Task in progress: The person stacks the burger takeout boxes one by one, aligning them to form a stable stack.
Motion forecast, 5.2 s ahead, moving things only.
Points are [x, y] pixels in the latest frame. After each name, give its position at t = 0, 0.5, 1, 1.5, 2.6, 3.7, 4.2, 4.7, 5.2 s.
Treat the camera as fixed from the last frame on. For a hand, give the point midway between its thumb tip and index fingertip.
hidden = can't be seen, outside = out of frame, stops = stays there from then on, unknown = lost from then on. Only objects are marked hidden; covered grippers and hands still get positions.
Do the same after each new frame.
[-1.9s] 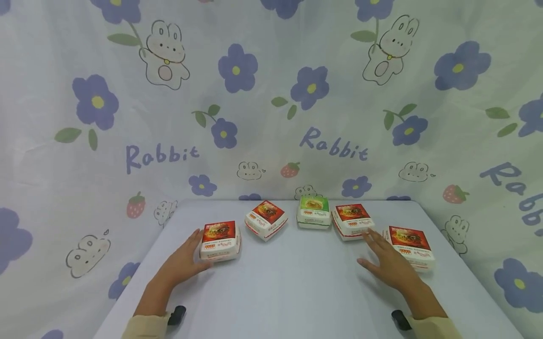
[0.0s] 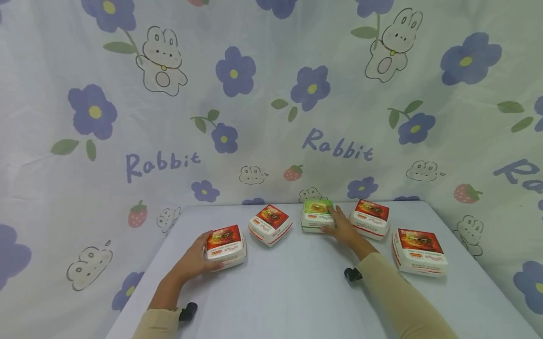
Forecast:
red and white burger box: [226, 246] [228, 242] [231, 238] [235, 235] [251, 230] [280, 229] [291, 229] [300, 230] [306, 231]
green and white burger box: [317, 215] [319, 219] [322, 229] [321, 241] [319, 255] [320, 261] [322, 269] stops
left hand: [208, 249] [210, 244] [214, 240] [218, 237] [233, 232] [263, 230] [273, 229] [282, 230] [287, 233]
right hand: [316, 217] [318, 220] [322, 229] [321, 242] [319, 257] [319, 251] [312, 242] stops

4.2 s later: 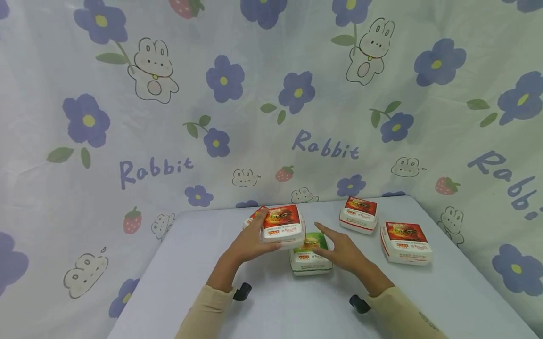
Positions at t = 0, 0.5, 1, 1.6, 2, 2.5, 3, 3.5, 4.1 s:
red and white burger box: [283, 226] [292, 227] [298, 227] [304, 230] [305, 231] [307, 231] [311, 234] stops
left hand: [266, 227] [275, 228] [280, 230] [283, 234] [285, 233] unknown
right hand: [304, 238] [302, 234] [306, 234] [313, 237] [314, 238] [316, 238] [320, 241] stops

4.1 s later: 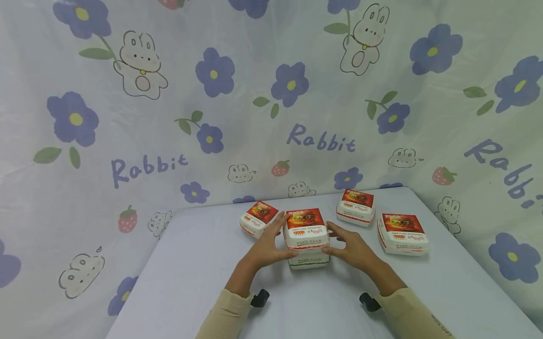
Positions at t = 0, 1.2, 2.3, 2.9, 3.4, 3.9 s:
red and white burger box: [259, 218] [262, 220] [262, 224] [263, 225] stops
left hand: [285, 234] [245, 223] [241, 228] [247, 224] [249, 229] [249, 228]
right hand: [316, 238] [314, 227] [313, 225] stops

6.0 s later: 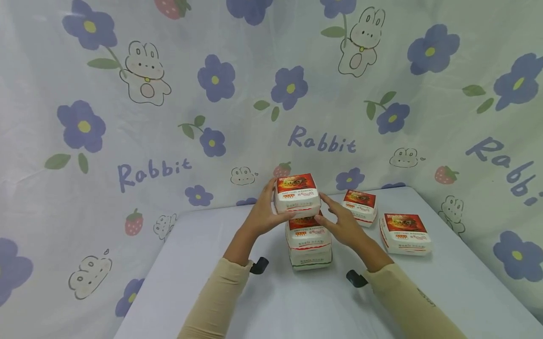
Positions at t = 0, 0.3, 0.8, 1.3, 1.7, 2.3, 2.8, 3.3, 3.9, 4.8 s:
red and white burger box: [297, 195] [301, 197] [304, 197] [305, 197] [305, 198] [306, 203] [306, 206] [307, 208] stops
left hand: [277, 194] [280, 195] [282, 196] [281, 200] [281, 200] [281, 205] [282, 208] stops
right hand: [308, 206] [311, 203] [314, 203] [315, 202] [315, 203] [315, 209] [316, 213] [316, 215] stops

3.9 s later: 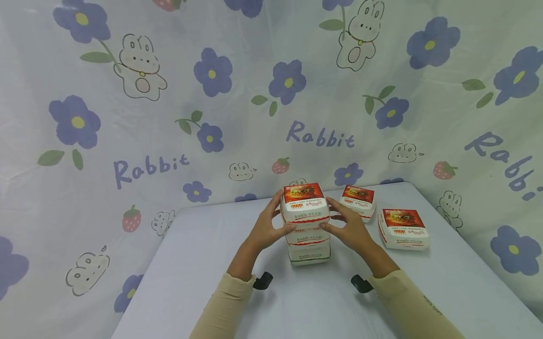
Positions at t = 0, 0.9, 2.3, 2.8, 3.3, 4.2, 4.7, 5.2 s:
right hand: [314, 212] [316, 213] [318, 216] [317, 217] [316, 217] [337, 213] [348, 212] [356, 207]

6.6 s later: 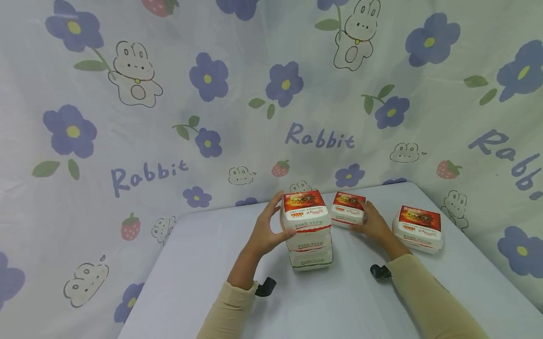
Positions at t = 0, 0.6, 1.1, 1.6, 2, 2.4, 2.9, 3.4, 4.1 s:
red and white burger box: [349, 210] [350, 210] [354, 199] [352, 186] [346, 176] [334, 171] [316, 180] [309, 184] [307, 189]
left hand: [280, 210] [281, 210] [283, 209] [282, 208] [282, 206] [283, 204] [283, 201] [279, 197] unknown
right hand: [347, 214] [348, 212] [354, 201] [353, 187] [347, 177] [335, 173] [317, 178] [310, 183] [310, 188]

